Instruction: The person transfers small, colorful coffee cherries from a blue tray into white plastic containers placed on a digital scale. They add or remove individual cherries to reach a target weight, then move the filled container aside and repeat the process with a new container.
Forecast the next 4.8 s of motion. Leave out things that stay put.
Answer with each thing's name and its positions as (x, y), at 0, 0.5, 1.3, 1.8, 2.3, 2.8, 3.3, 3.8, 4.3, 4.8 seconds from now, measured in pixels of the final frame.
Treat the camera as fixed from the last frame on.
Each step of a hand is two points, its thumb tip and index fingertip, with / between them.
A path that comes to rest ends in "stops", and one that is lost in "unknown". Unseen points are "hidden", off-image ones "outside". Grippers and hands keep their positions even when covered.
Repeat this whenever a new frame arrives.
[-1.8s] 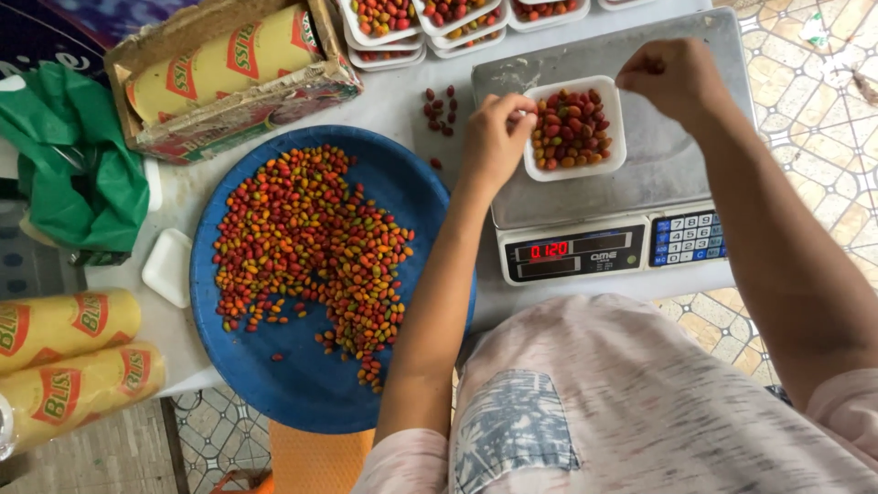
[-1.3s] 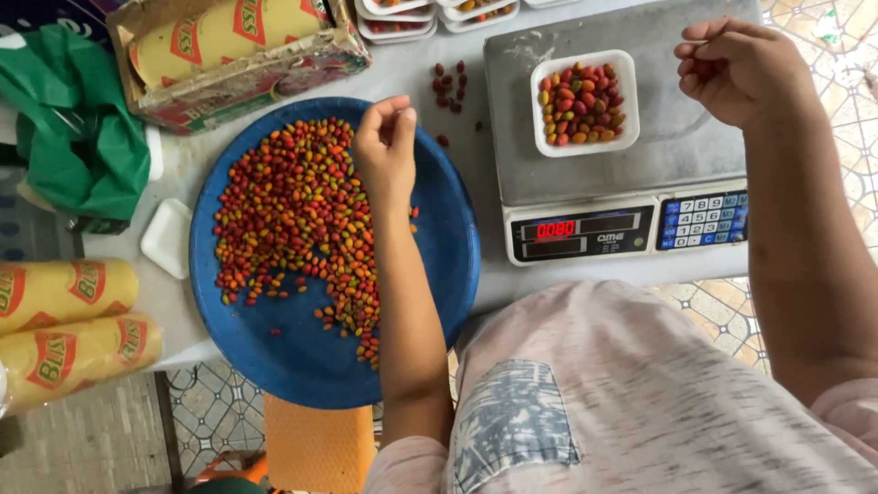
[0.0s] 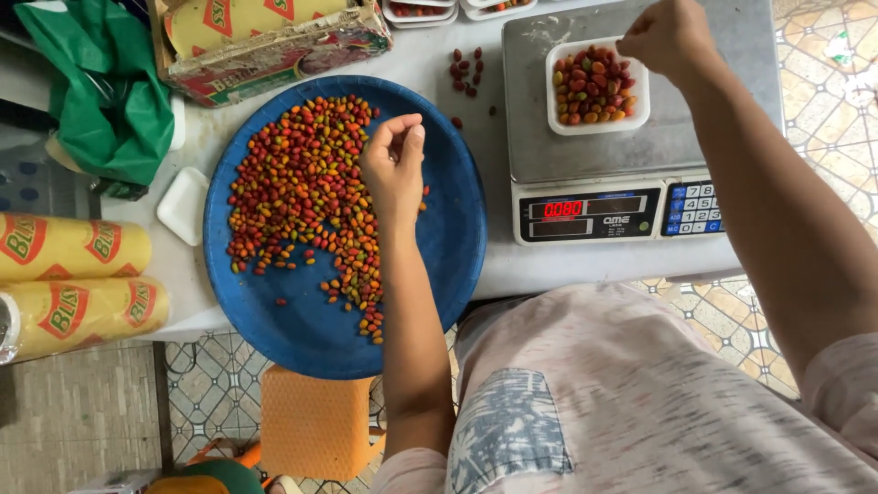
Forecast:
orange coffee cherry: hidden hidden (550, 113) (572, 64) (592, 52) hidden hidden hidden hidden hidden
left hand: (417, 127)/(422, 120) (559, 112)/(566, 94) (543, 117)/(551, 101) (562, 74)/(570, 49) (582, 59)/(582, 51) (610, 79)/(604, 78) (609, 81)/(614, 66) (536, 105)/(531, 90) (545, 114)/(540, 98) (551, 125)/(542, 107)
right hand: (618, 46)/(631, 48) (575, 104)/(570, 98) (621, 105)/(597, 86) (597, 79)/(585, 76) (597, 57)/(598, 61) (660, 52)/(637, 47) (653, 68)/(644, 70) (659, 125)/(652, 122) (653, 131)/(646, 123) (628, 81)/(631, 76)

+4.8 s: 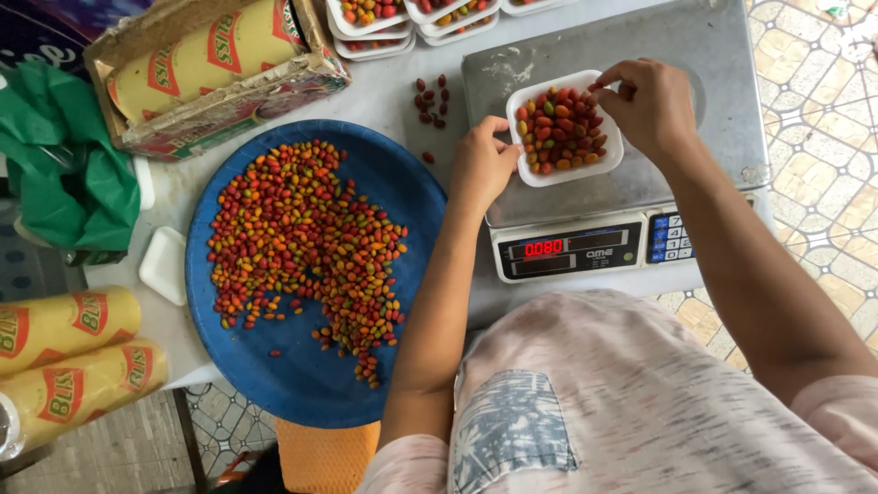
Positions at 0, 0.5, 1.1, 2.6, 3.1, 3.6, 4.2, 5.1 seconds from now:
white foam container: (564, 128) (560, 125) (560, 125) (560, 125) (560, 125) (560, 119) (560, 51) (497, 64)
left hand: (520, 148)/(510, 128) (462, 138)/(458, 124) (443, 148)/(448, 137) (377, 238)/(380, 232) (386, 239)/(390, 237) (393, 237)/(398, 233) (406, 204)/(409, 196) (465, 117)/(463, 106)
right hand: (597, 92)/(599, 86) (673, 70)/(673, 69) (660, 89)/(659, 89) (852, 195)/(804, 152) (633, 136)/(640, 123) (611, 134)/(607, 135) (616, 65)/(612, 66) (552, 81)/(548, 77)

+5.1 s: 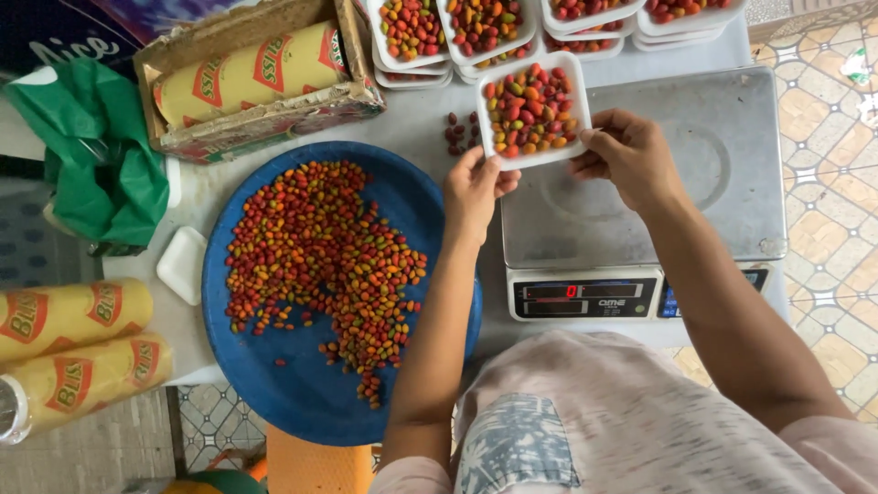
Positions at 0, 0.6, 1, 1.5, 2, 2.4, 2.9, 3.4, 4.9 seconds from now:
white foam container: (534, 111) (414, 26) (416, 24) (415, 29) hidden hidden hidden hidden hidden
white foam container: (182, 265) (182, 265) (182, 265) (182, 265) (182, 265) (182, 265) (176, 262) (94, 299) (613, 174)
left hand: (496, 156)/(495, 144) (394, 70)/(400, 65) (386, 59)/(388, 60) (412, 124)/(413, 126) (244, 289)/(243, 281) (206, 255)/(202, 259) (212, 270)/(203, 279) (145, 301)/(139, 307) (432, 319)/(417, 299)
right hand: (586, 133)/(582, 128) (593, 156)/(581, 147) (593, 158)/(581, 153) (580, 183)/(572, 175) (454, 278)/(453, 276) (382, 337)/(383, 327) (394, 340)/(396, 329) (402, 332)/(402, 324) (652, 201)/(687, 178)

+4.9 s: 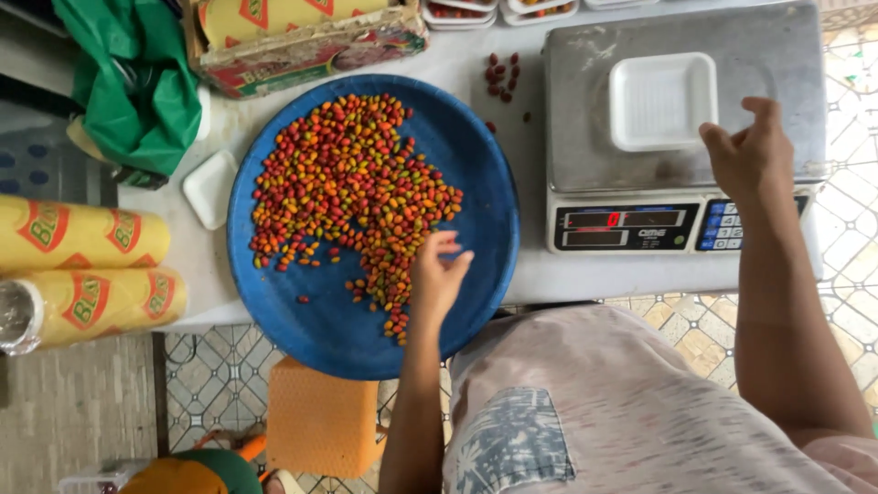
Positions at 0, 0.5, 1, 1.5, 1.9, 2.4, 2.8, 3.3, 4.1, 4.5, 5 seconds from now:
handful of coffee cherries: hidden hidden hidden (447, 233) (447, 231) (455, 232) (464, 231) (468, 229) (461, 228) (461, 225) (472, 227)
left hand: (468, 257)/(452, 237) (413, 288)/(367, 261) (443, 247)/(430, 237) (414, 229)/(422, 224) (402, 228)/(413, 223) (397, 221)/(414, 214) (401, 217)/(417, 205) (416, 218)/(424, 201) (410, 221)/(421, 231) (408, 218)/(423, 226) (409, 214)/(424, 221)
right hand: (705, 127)/(739, 106) (462, 207)/(469, 172) (428, 232)/(438, 224) (448, 204)/(434, 216) (449, 202)/(433, 207) (456, 205)/(437, 210) (465, 200)/(449, 206) (465, 200)/(449, 202) (454, 198)/(440, 208) (457, 193)/(437, 201) (466, 195)/(450, 204)

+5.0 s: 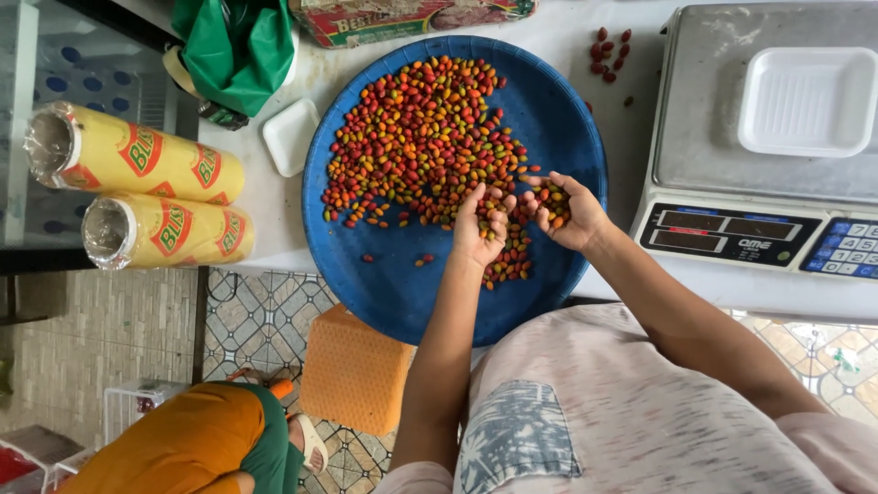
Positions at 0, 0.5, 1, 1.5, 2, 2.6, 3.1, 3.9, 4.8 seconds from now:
handful of coffee cherries: (551, 206) (565, 198) (761, 103) (780, 93) (791, 102) (849, 89) stops
handful of coffee cherries: (490, 214) (507, 203) (526, 186) (555, 181) (565, 173) (568, 157) (595, 170) (678, 230) (770, 77)
left hand: (484, 183)/(499, 193) (503, 174)/(510, 189) (532, 161)/(534, 180) (562, 153)/(565, 173) (571, 149)/(576, 167) (574, 127)/(580, 148) (604, 136)/(611, 161) (611, 201)/(618, 219) (736, 130)/(750, 96)
right hand: (551, 172)/(531, 179) (564, 165)/(542, 172) (748, 76)/(729, 85) (753, 89)/(756, 83) (796, 74)/(787, 65) outside (711, 141)/(681, 148) (681, 179)/(673, 193) (767, 85)/(765, 85)

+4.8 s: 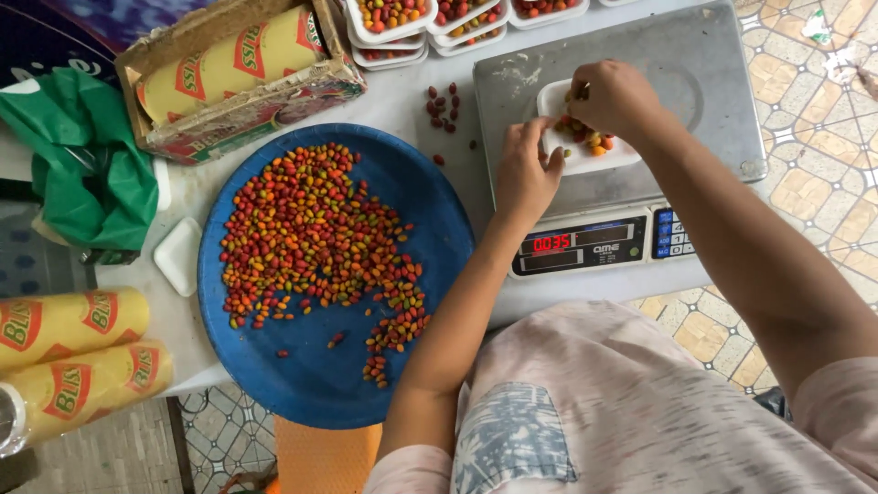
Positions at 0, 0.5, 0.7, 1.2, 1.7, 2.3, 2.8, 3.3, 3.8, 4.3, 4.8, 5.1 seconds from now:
small handful of coffee cherries: hidden hidden hidden hidden hidden hidden hidden (414, 287) (419, 286) (415, 278) (415, 282) (395, 276)
left hand: (560, 152)/(557, 123) (577, 138)/(572, 105) (588, 132)/(582, 115) (569, 139)/(573, 131) (471, 156)/(469, 146) (388, 259)/(369, 237) (393, 309)/(345, 280) (426, 311)/(402, 265) (433, 298)/(413, 274) (432, 281)/(422, 277) (428, 272)/(430, 262) (393, 257)/(408, 257)
right hand: (580, 103)/(580, 102) (612, 87)/(587, 100) (605, 106)/(597, 108) (613, 108)/(606, 110) (668, 58)/(671, 62) (589, 160)/(588, 156) (454, 288)/(449, 260) (437, 294)/(420, 266) (435, 296)/(430, 277) (429, 258)/(424, 267) (427, 253)/(425, 268) (418, 274)/(412, 274)

